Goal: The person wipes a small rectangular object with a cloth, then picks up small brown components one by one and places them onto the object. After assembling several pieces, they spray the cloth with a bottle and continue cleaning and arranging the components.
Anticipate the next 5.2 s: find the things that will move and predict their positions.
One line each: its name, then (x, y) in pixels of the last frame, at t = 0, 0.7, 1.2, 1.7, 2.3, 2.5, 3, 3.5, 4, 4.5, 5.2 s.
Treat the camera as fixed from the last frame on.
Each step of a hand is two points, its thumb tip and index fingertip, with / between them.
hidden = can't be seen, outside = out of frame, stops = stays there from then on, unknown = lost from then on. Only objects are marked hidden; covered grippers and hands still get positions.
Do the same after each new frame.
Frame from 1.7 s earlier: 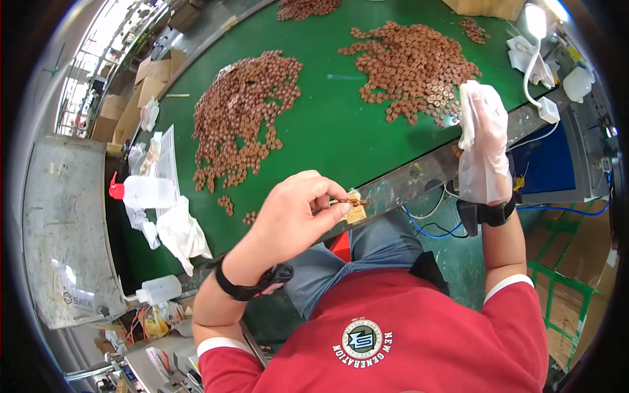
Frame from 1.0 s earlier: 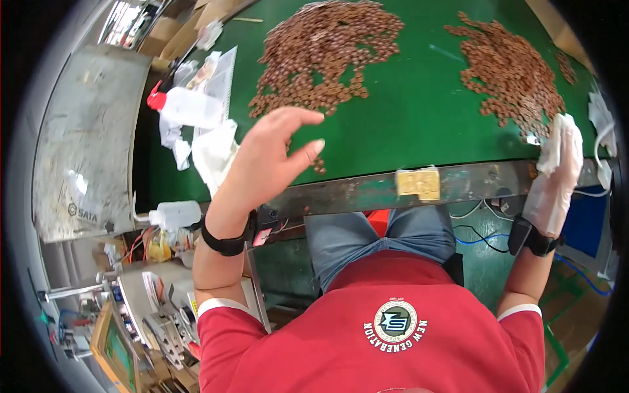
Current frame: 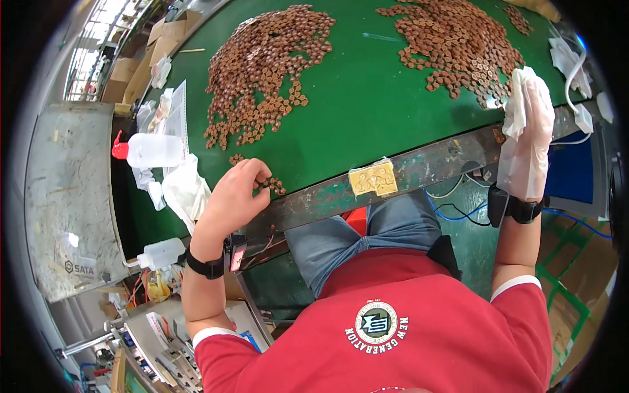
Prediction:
white wiping cloth: (514, 104) (515, 105) (516, 106) (516, 108) (516, 107) (514, 106) (516, 103) (493, 94) (340, 51) (339, 53) (354, 69)
brown hexagon-cluster piece: (272, 185) (360, 181) (376, 178) (381, 177) (385, 179) (385, 178) (381, 176) (375, 180) stops
left hand: (265, 188)/(264, 178) (340, 189)/(345, 178) (358, 177)/(364, 163) (366, 186)/(370, 163) (371, 220)/(381, 173) (371, 218)/(379, 174) (356, 215)/(364, 181) (335, 199)/(341, 177) (327, 59)/(317, 54) (318, 54)/(317, 42) (334, 65)/(328, 61)
right hand: (534, 83)/(524, 67) (530, 80)/(520, 68) (532, 81)/(521, 70) (533, 83)/(522, 71) (534, 81)/(523, 68) (532, 76)/(521, 68) (529, 77)/(519, 68) (511, 65)/(498, 56) (347, 12)/(341, 24) (351, 27)/(349, 28) (359, 27)/(357, 24)

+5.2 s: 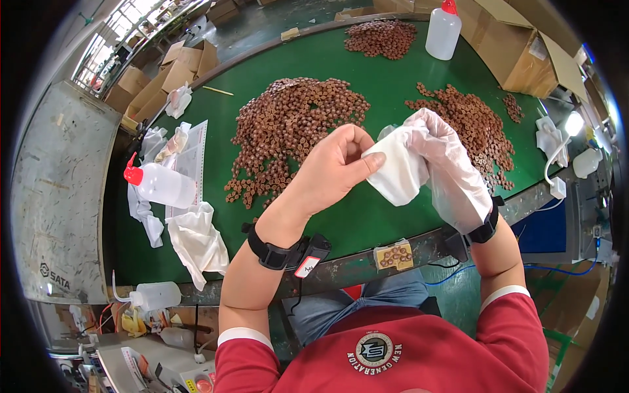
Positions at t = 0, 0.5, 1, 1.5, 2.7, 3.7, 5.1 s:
white wiping cloth: (398, 167) (377, 159) (385, 160) (377, 162) (367, 197) (369, 209) (367, 171)
squeeze bottle with red spout: (163, 185) (163, 185) (163, 185) (164, 175) (292, 227) (294, 241) (185, 148)
left hand: (381, 159)/(373, 153) (374, 147)/(366, 140) (194, 142)/(156, 133) (172, 169)/(141, 175) (332, 236)/(307, 182) (341, 235)/(305, 206) (187, 147)/(174, 136)
right hand: (412, 135)/(409, 129) (395, 156)/(385, 123) (391, 149)/(381, 145) (379, 158)/(371, 151) (380, 191)/(361, 190) (381, 203)/(359, 200) (388, 167)/(362, 158)

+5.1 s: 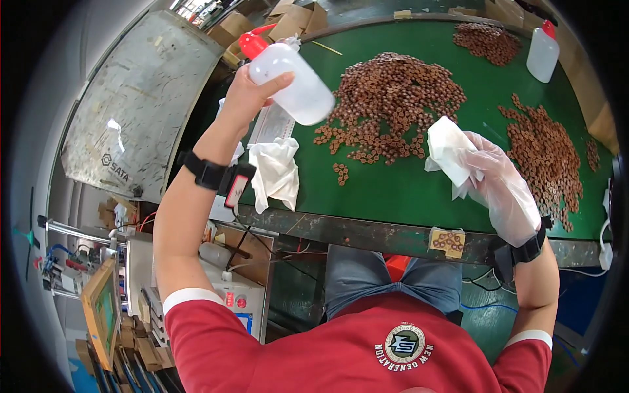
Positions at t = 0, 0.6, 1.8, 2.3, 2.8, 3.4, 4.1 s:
white wiping cloth: (449, 149) (447, 148) (453, 243) (447, 246) (460, 257) (432, 251) (446, 252)
squeeze bottle with red spout: (291, 83) (267, 112) stops
left hand: (293, 82)/(281, 72) (265, 104)/(244, 89) (392, 214)/(395, 209) stops
right hand: (468, 150)/(448, 138) (467, 153)/(452, 147) (459, 257)/(453, 241) (454, 259)/(447, 246) (463, 269)/(452, 249) (443, 258)/(438, 247) (453, 258)/(444, 243)

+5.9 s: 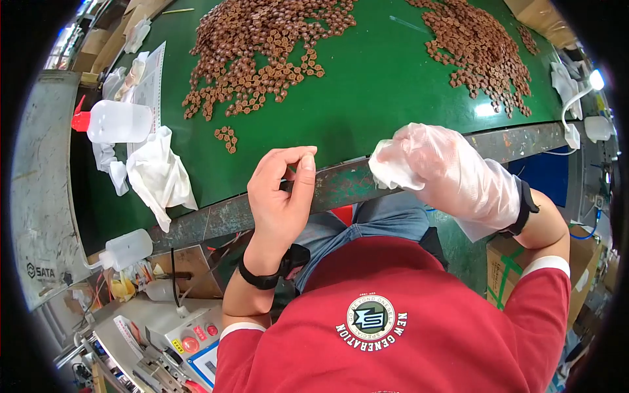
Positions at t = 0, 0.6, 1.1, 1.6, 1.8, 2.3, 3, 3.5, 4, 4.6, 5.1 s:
white wiping cloth: (388, 169) (420, 166) (423, 168) (436, 151) (421, 154) (406, 170) (426, 168) (426, 173) (430, 166) (424, 163) (399, 171)
right hand: (403, 170)/(390, 157) (426, 177)/(406, 162) (425, 177)/(405, 161) (436, 164)/(427, 155) (433, 153)/(422, 145) (407, 176)/(403, 168) (436, 176)/(423, 159) (432, 183)/(412, 166) (430, 176)/(411, 158) (425, 179)/(415, 163) (402, 162)/(398, 155)

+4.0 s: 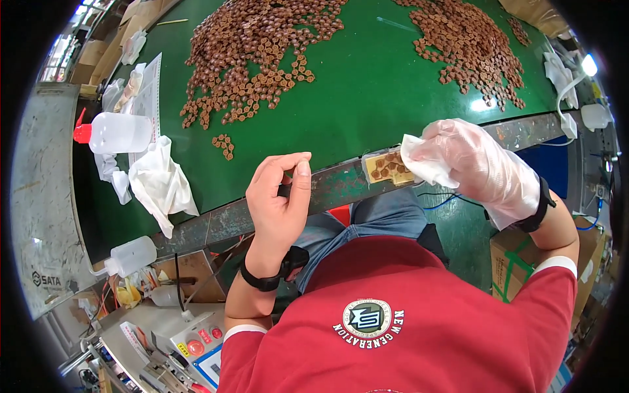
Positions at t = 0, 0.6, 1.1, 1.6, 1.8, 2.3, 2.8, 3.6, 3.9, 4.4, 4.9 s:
white wiping cloth: (424, 163) (417, 160) (392, 169) (401, 166) (412, 114) (518, 96) (510, 100) (509, 104) (510, 101) (519, 102) (516, 101)
left hand: (302, 164)/(304, 158) (303, 166)/(305, 159) (304, 165)/(305, 158) (306, 165)/(307, 158) (330, 170)/(327, 159) (377, 179)/(378, 151) (376, 180)/(379, 152) (429, 110)/(418, 71) (242, 144)/(222, 122) (219, 158)/(216, 143) (251, 155)/(256, 129)
right hand: (425, 173)/(405, 156) (419, 176)/(407, 160) (395, 160)/(390, 154) (408, 162)/(399, 148) (417, 127)/(412, 109) (521, 97)/(510, 80) (505, 99)/(498, 81) (512, 100)/(504, 84) (511, 101)/(505, 81) (512, 102)/(505, 80) (517, 101)/(507, 81)

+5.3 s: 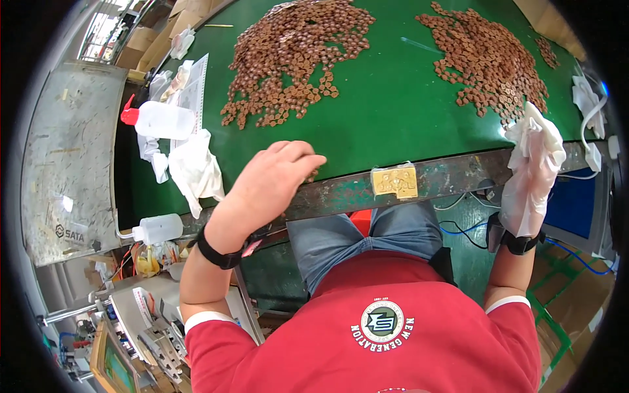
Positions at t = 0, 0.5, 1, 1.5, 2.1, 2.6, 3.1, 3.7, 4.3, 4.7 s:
white wiping cloth: (536, 126) (534, 127) (536, 127) (536, 128) (498, 135) (382, 192) (399, 200) (423, 194) (383, 195) (395, 195)
brown hexagon-cluster piece: (312, 175) (302, 168) (402, 181) (409, 181) (393, 183) (393, 183) (393, 183) (393, 183) hidden hidden
left hand: (301, 178)/(319, 158) (295, 176)/(293, 166) (390, 183)/(392, 167) (385, 221)/(405, 185) (352, 207)/(356, 176) (332, 180)/(329, 161) (325, 177)/(328, 162) (328, 179)/(331, 167) stops
right hand: (535, 127)/(527, 107) (532, 128)/(527, 106) (532, 127)/(526, 107) (531, 127)/(526, 108) (492, 137)/(487, 125) (410, 197)/(379, 181) (421, 202)/(391, 191) (438, 201)/(405, 188) (409, 203)/(377, 189) (415, 196)/(383, 183)

